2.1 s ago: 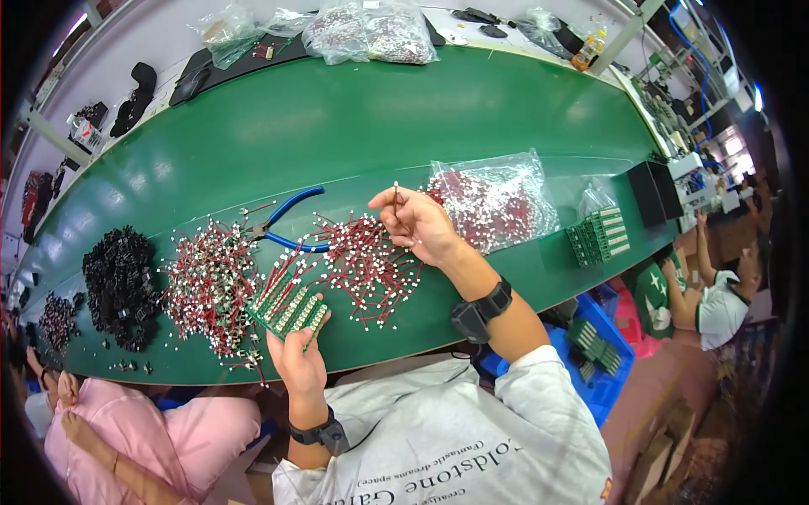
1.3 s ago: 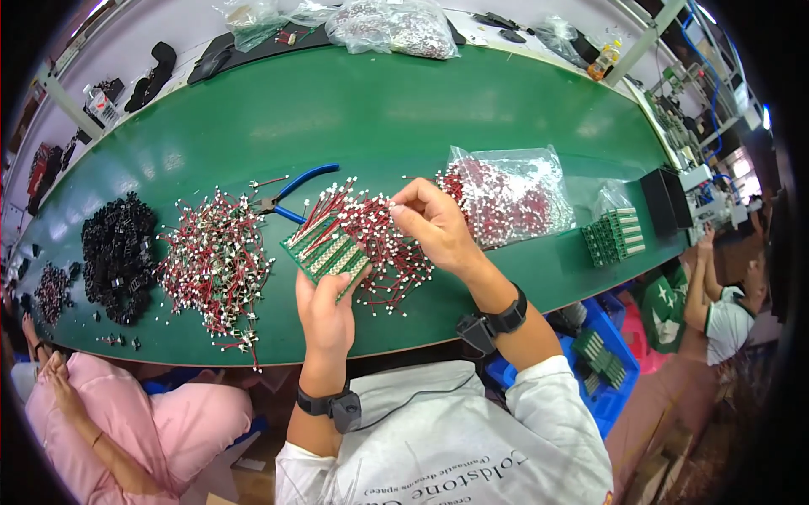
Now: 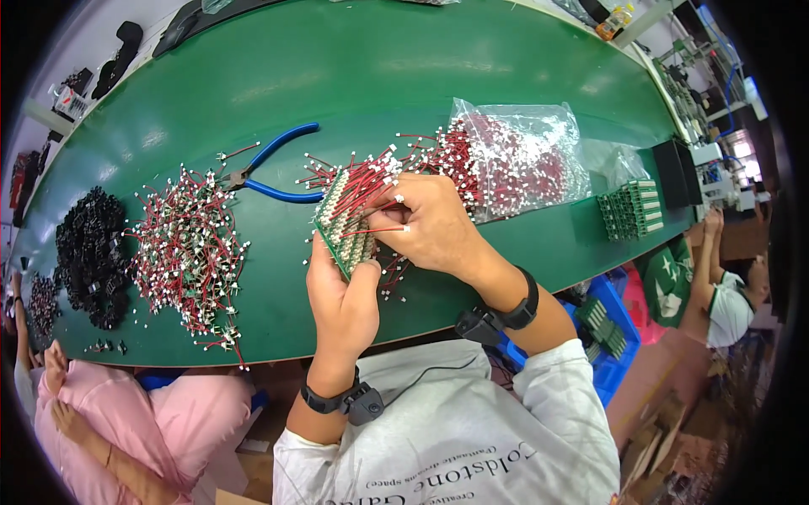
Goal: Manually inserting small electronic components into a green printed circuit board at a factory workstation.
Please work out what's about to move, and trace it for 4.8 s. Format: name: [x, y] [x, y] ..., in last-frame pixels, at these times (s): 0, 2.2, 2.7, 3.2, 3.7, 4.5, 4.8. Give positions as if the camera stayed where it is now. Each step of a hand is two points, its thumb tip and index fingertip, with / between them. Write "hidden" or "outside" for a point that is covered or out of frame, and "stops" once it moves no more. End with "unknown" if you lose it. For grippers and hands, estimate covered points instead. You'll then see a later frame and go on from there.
green circuit board panel: [344, 227] [297, 237] [324, 242] [332, 242] [329, 242] [332, 242] [337, 240]
red wire with white connectors: hidden [346, 249] [348, 247] [366, 241] [364, 240] [373, 241] [380, 247]
left hand: [368, 258]/[352, 209] [328, 258]/[294, 217] [355, 265]/[328, 221] [360, 263]/[338, 223] [358, 266]/[338, 224] [356, 265]/[341, 226] [359, 268]/[346, 230]
right hand: [376, 218]/[372, 208] [349, 252]/[348, 248] [359, 220]/[359, 215] stops

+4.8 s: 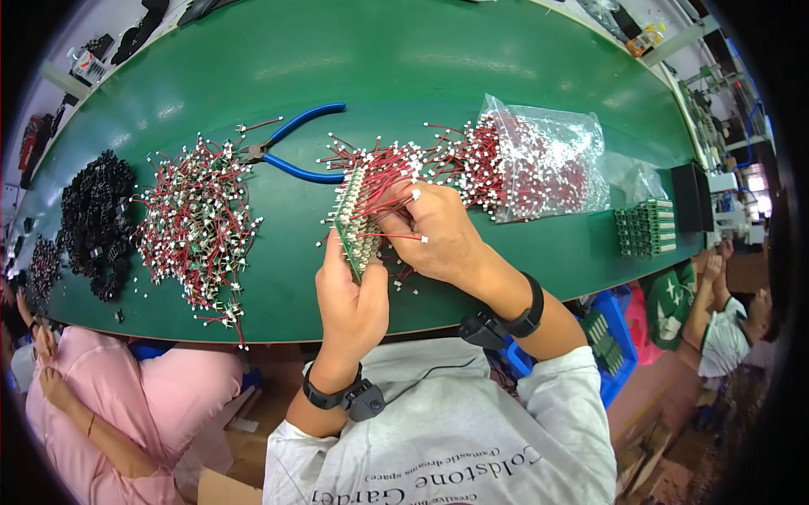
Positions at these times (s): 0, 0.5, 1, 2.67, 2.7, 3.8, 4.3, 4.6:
green circuit board panel: [355, 225] [297, 218] [340, 219] [354, 227] [355, 226] [255, 233] [265, 225] [286, 211]
red wire with white connectors: [399, 236] [377, 202] [368, 223] [402, 240] [400, 239] hidden hidden hidden
left hand: [375, 256]/[365, 215] [321, 241]/[299, 199] [367, 242]/[351, 202] [373, 259]/[368, 220] [372, 257]/[369, 218] [281, 258]/[255, 220] [289, 253]/[259, 209] [310, 241]/[283, 195]
right hand: [380, 212]/[378, 203] [390, 215]/[383, 195] [380, 215]/[381, 206] [380, 219]/[382, 208] [379, 219]/[381, 206] [377, 213]/[373, 209] [418, 150]/[416, 149] [414, 155]/[406, 160]

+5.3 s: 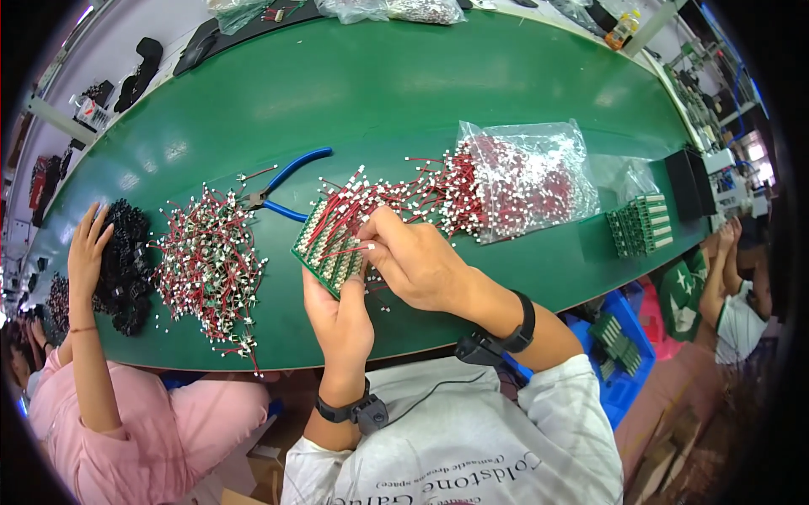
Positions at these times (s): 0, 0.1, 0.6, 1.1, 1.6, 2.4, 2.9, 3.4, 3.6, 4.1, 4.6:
green circuit board panel: [330, 249] [330, 251] [330, 252] [338, 253] [340, 257] [336, 260] [337, 264] [292, 270] [261, 280] [262, 286] [273, 274]
red wire with white connectors: [350, 250] [350, 253] [355, 254] [373, 259] [374, 261] [375, 270] [380, 275] hidden hidden hidden hidden
left hand: [354, 271]/[329, 233] [356, 272]/[331, 234] [357, 277]/[337, 240] [366, 278]/[353, 246] [365, 279]/[354, 247] [361, 285]/[346, 248] [359, 290]/[351, 256] [310, 295]/[289, 258] [285, 304]/[258, 267] [286, 309]/[256, 273] [297, 297]/[266, 259]
right hand: [371, 248]/[369, 236] [372, 245]/[372, 238] [364, 256]/[361, 249] [368, 262]/[368, 251] [368, 263]/[366, 253] [365, 265]/[358, 248] [368, 266]/[361, 254] [371, 268]/[365, 252] [382, 291]/[372, 276] [381, 271]/[381, 265] [383, 217]/[367, 202]

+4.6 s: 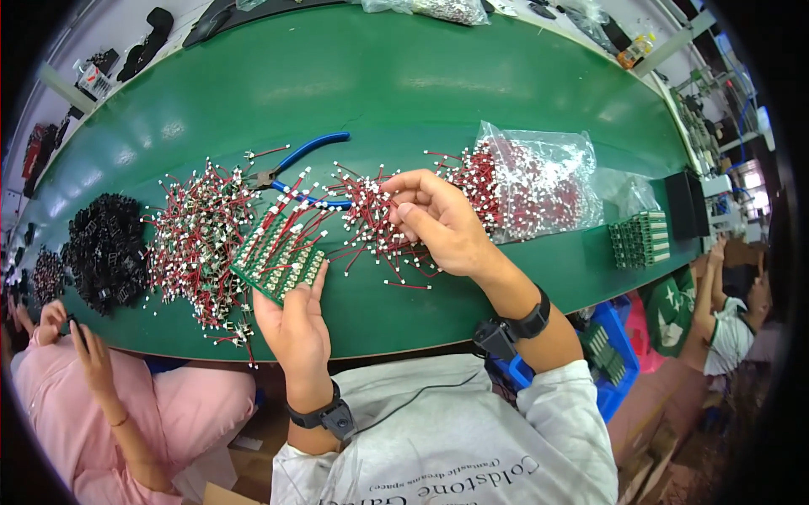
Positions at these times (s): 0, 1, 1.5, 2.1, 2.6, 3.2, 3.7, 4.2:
green circuit board panel: [278, 260] [343, 236] [355, 243] [356, 243] [346, 248] [312, 237] [341, 240] [344, 243]
red wire with white connectors: [393, 202] [377, 242] [395, 251] [392, 258] [383, 263] [359, 247] [380, 252] [388, 256]
left hand: [303, 286]/[271, 244] [368, 260]/[350, 224] [378, 269]/[363, 229] [374, 271]/[363, 232] [365, 275]/[358, 239] [335, 257]/[318, 226] [358, 264]/[349, 229] [368, 266]/[328, 222]
right hand: [401, 208]/[385, 192] [381, 252]/[382, 245] [385, 254]/[383, 239] [379, 259]/[378, 244] [372, 258]/[376, 247] [377, 257]/[368, 244] stops

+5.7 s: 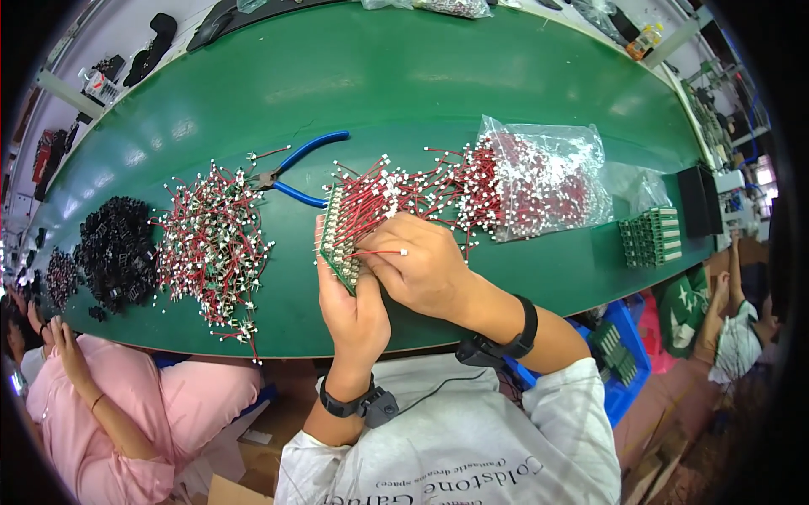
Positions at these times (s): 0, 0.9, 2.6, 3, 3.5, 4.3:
green circuit board panel: [339, 240] [349, 238] [316, 263] [332, 262] [333, 263] [338, 265]
red wire with white connectors: hidden hidden [346, 280] [371, 277] stops
left hand: [362, 263]/[350, 231] [366, 261]/[362, 231] [338, 284]/[323, 257] [353, 284]/[340, 254] [356, 284]/[323, 245] [356, 289]/[322, 243]
right hand: [370, 256]/[368, 247] [372, 256]/[371, 249] [371, 284]/[363, 275] [371, 284]/[366, 271] [367, 286]/[362, 278] [362, 295]/[360, 288]

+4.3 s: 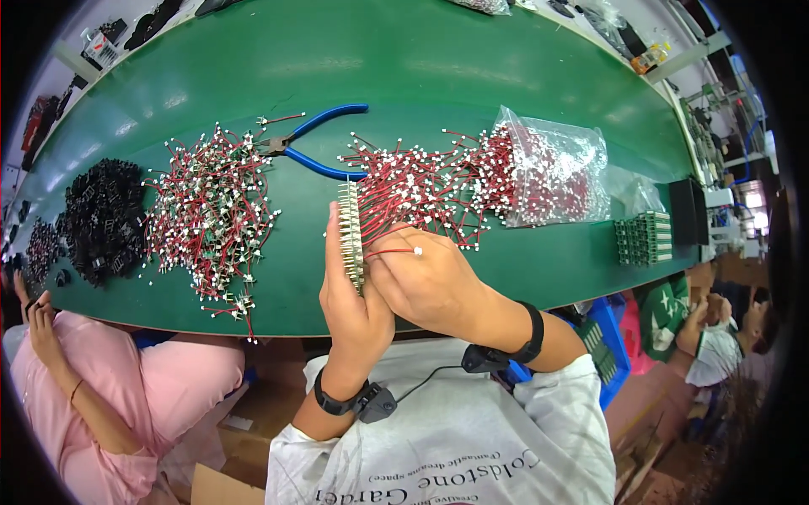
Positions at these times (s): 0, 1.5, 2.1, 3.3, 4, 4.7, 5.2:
green circuit board panel: [351, 237] [300, 258] [262, 273] [324, 234] [328, 238] [257, 268] [256, 271]
red wire with white connectors: [394, 251] [326, 292] hidden hidden hidden hidden hidden
red wire with white connectors: hidden hidden [358, 144] [370, 251] [369, 262] [294, 291] [291, 295]
left hand: [368, 263]/[336, 213] [315, 286]/[294, 248] [284, 292]/[262, 263] [348, 256]/[304, 214] [351, 260]/[322, 222] [288, 286]/[267, 256] [280, 290]/[260, 263]
right hand: [377, 268]/[376, 260] [357, 262]/[357, 251] [365, 132]/[371, 133] [362, 264]/[359, 253] [354, 272]/[355, 260] [360, 156]/[365, 148] [344, 94]/[345, 91]

